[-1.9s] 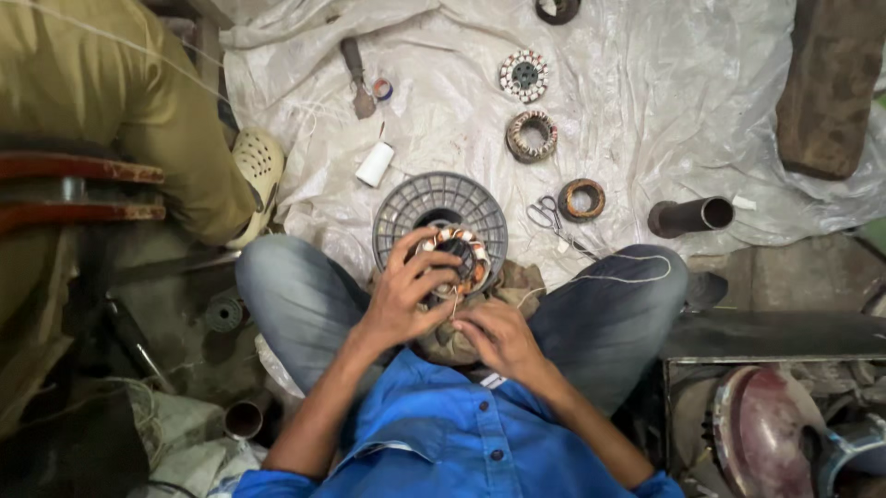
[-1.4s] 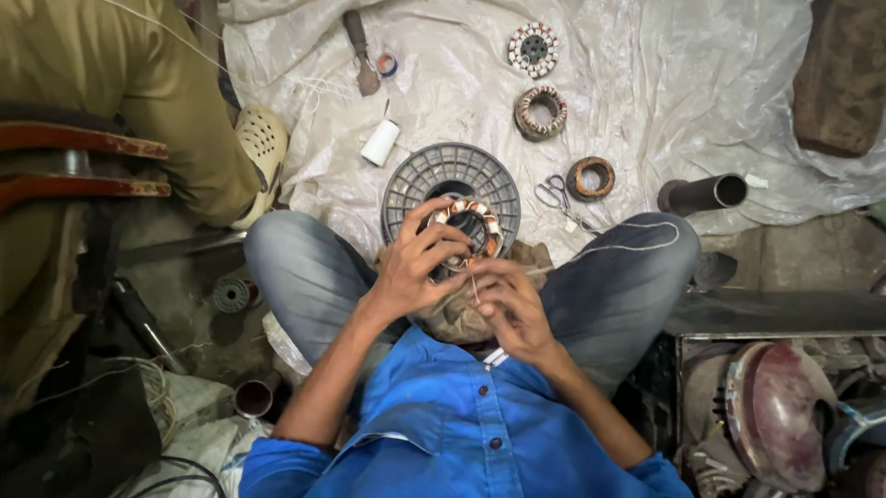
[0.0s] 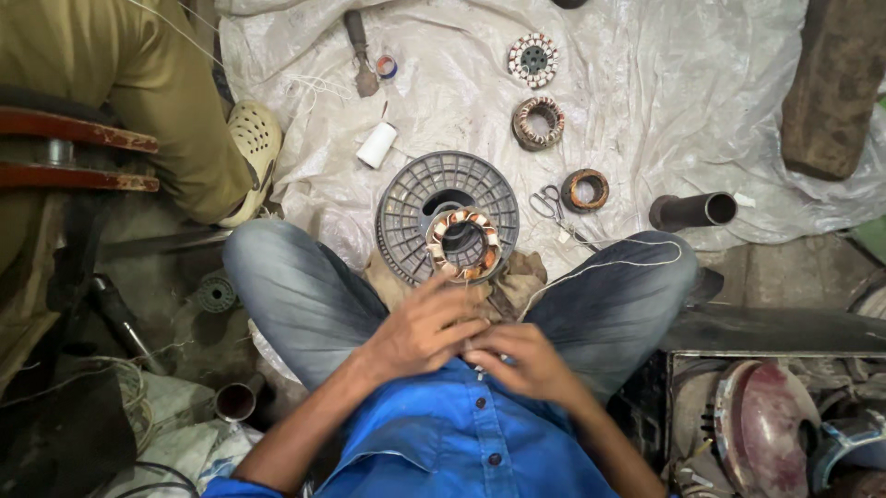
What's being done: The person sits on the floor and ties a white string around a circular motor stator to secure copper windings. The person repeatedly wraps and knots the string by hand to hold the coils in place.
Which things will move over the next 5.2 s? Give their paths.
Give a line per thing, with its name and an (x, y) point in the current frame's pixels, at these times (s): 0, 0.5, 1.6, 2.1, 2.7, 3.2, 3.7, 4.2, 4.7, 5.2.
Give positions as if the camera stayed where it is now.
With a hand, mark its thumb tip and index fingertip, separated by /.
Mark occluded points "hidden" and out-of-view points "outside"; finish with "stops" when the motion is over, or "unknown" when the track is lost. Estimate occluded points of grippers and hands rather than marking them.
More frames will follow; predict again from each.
white string: (581, 271) (604, 298) (363, 265) (359, 284) (356, 277) (340, 268) (386, 257) (351, 274) (357, 271) (336, 283)
left hand: (467, 336)/(477, 320) (480, 366)/(477, 318) (233, 260)/(256, 263) (367, 308)/(387, 301) (417, 314)/(425, 311) (461, 333)/(464, 300) (291, 259)/(278, 244) (451, 335)/(458, 316) (467, 379)/(465, 371) (457, 331)/(459, 311)
right hand: (476, 358)/(475, 347) (497, 346)/(504, 335) (573, 266)/(575, 263) (489, 317)/(497, 308) (486, 324)/(491, 312) (479, 324)/(482, 312) (552, 284)/(558, 277) (498, 334)/(499, 320) (531, 284)/(528, 270) (501, 312)/(496, 304)

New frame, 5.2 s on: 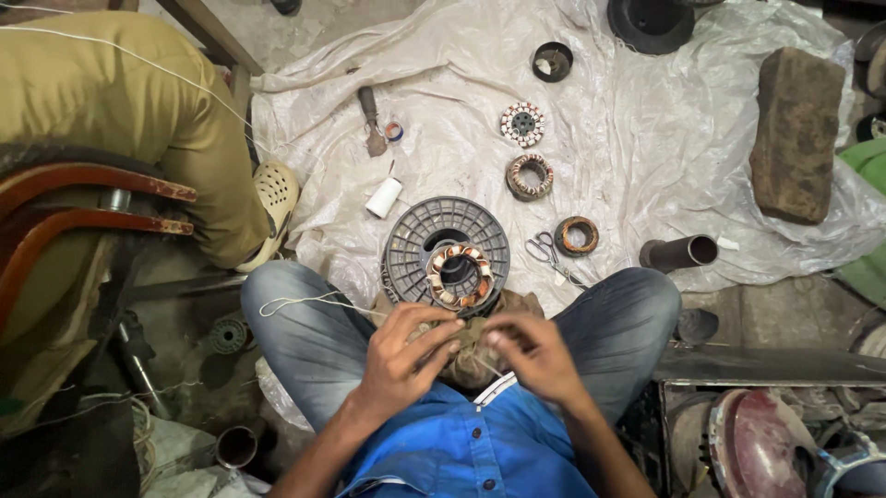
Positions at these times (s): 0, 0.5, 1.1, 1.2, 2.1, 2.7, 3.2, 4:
left hand: (453, 348)/(455, 328) (464, 357)/(469, 338) (452, 323)/(448, 319) (452, 319)/(446, 316) (462, 315)/(449, 287) (459, 320)/(450, 292) (459, 320)/(451, 291) (454, 336)/(466, 318)
right hand: (495, 336)/(489, 329) (486, 356)/(488, 348) (485, 336)/(488, 323) (487, 331)/(490, 319) (501, 283)/(502, 280) (495, 291)/(495, 287) (488, 298)/(490, 292) (446, 413)/(425, 399)

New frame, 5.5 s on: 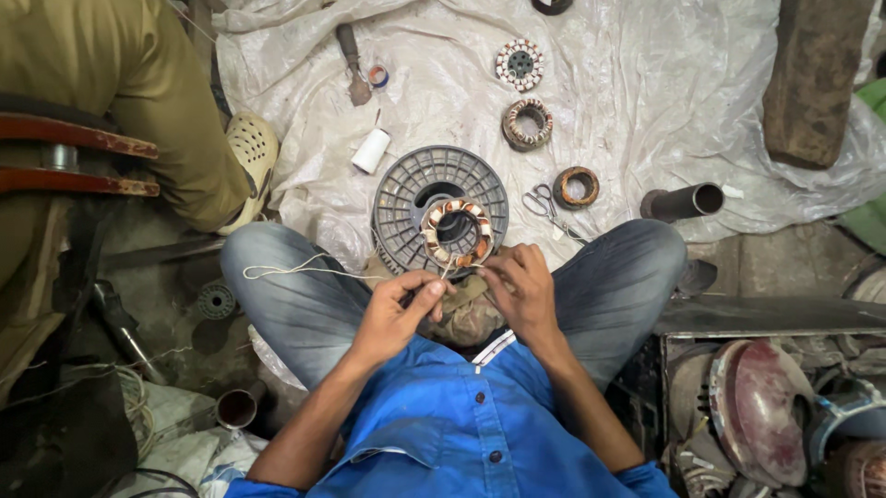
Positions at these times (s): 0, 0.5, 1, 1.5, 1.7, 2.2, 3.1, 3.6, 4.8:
white string: (346, 274) (433, 275) (432, 280) (437, 281) (436, 279) (441, 281) (444, 282) (452, 275) (467, 267)
right hand: (480, 276)/(486, 266) (641, 229)/(658, 217) (603, 244)/(607, 248) (586, 242)/(592, 241) (606, 239)/(612, 232) (492, 277)/(502, 269) (523, 269)/(530, 265) (527, 274)/(531, 252) (472, 275)/(483, 264)

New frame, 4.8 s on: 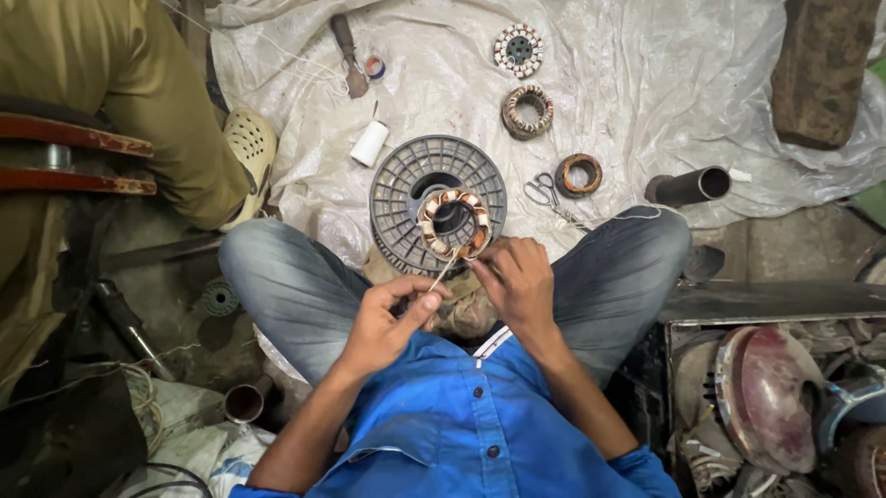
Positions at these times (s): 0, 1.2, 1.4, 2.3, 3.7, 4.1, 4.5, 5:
white string: (464, 259) (478, 254) (470, 246) (463, 215) (480, 252) (457, 276) (446, 283) (453, 280)
left hand: (434, 298)/(446, 295) (436, 246)/(432, 214) (446, 263)/(443, 236) (453, 262)/(453, 243) (459, 263)/(454, 244) (452, 265)/(453, 244) (451, 266)/(454, 245) (462, 334)/(466, 321)
right hand: (470, 266)/(481, 255) (465, 274)/(470, 268) (464, 271)/(465, 263) (459, 233)/(466, 223) (478, 265)/(487, 251) (456, 298)/(449, 292) (439, 319)/(436, 310) (501, 352)/(500, 348)

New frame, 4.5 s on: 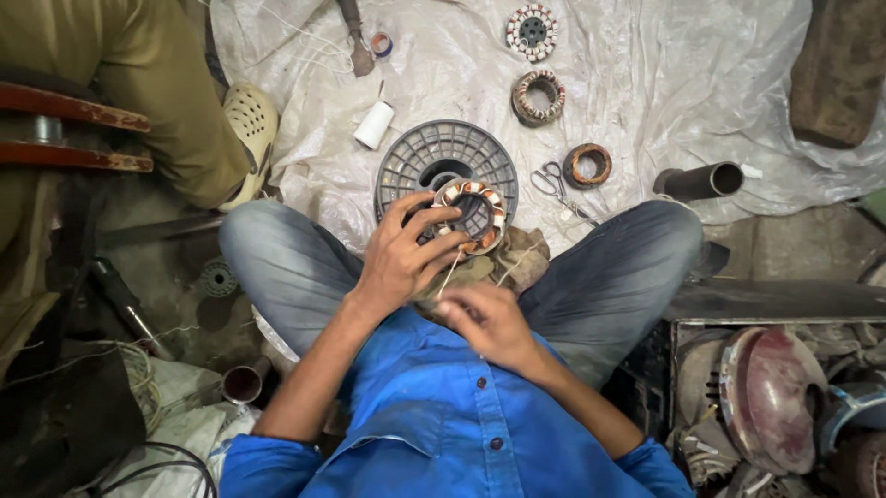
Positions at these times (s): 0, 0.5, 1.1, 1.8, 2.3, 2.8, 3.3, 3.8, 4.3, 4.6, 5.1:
white string: (450, 274) (458, 271) (582, 257) (454, 294) (380, 242) (412, 244) (383, 229) (365, 235) (393, 268) (361, 261) (379, 288)
left hand: (456, 256)/(462, 235) (466, 327)/(471, 314) (461, 339)/(465, 330) (425, 313)/(433, 305) (449, 335)/(445, 289) (334, 256)/(344, 249) (367, 266)/(338, 231) (164, 209)/(141, 202) (387, 273)/(394, 276) (378, 326)/(375, 330) (389, 268)/(383, 265)
right hand: (442, 310)/(439, 301) (505, 346)/(504, 342) (485, 330)/(487, 317) (485, 292)/(490, 281) (469, 316)/(471, 303) (564, 242)/(568, 238) (508, 281)/(514, 273) (555, 243)/(558, 239) (510, 277)/(512, 267) (559, 241)/(564, 229) (530, 275)/(531, 266)

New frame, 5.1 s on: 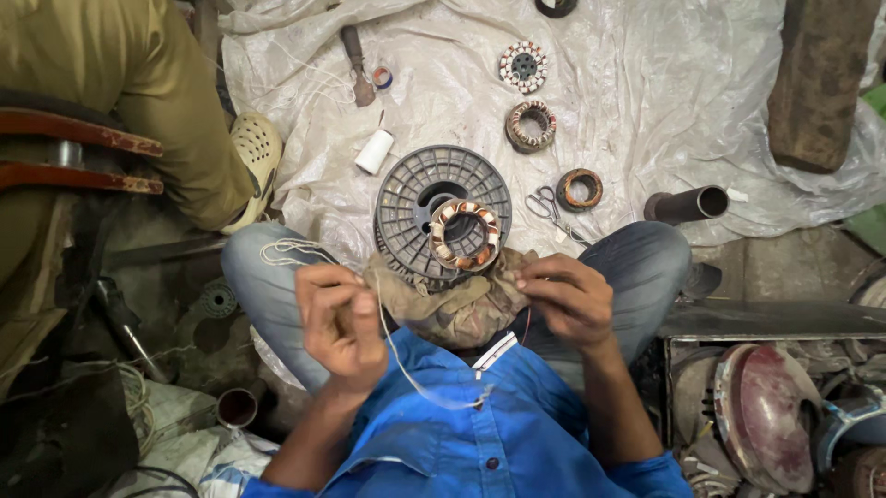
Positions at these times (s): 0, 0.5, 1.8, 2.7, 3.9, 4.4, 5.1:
white string: (379, 304) (323, 266) (322, 260) stops
left hand: (389, 284)/(383, 281) (480, 303)/(472, 292) (469, 290)/(470, 284) (471, 291)/(469, 280) (470, 302)/(464, 289) (470, 306)/(470, 295) (468, 305)/(465, 297)
right hand: (524, 291)/(524, 282) (516, 284)/(507, 272) (510, 281)/(511, 280) (487, 288)/(491, 277) (482, 298)/(487, 293) (485, 301)/(489, 298) (487, 308)/(492, 305)

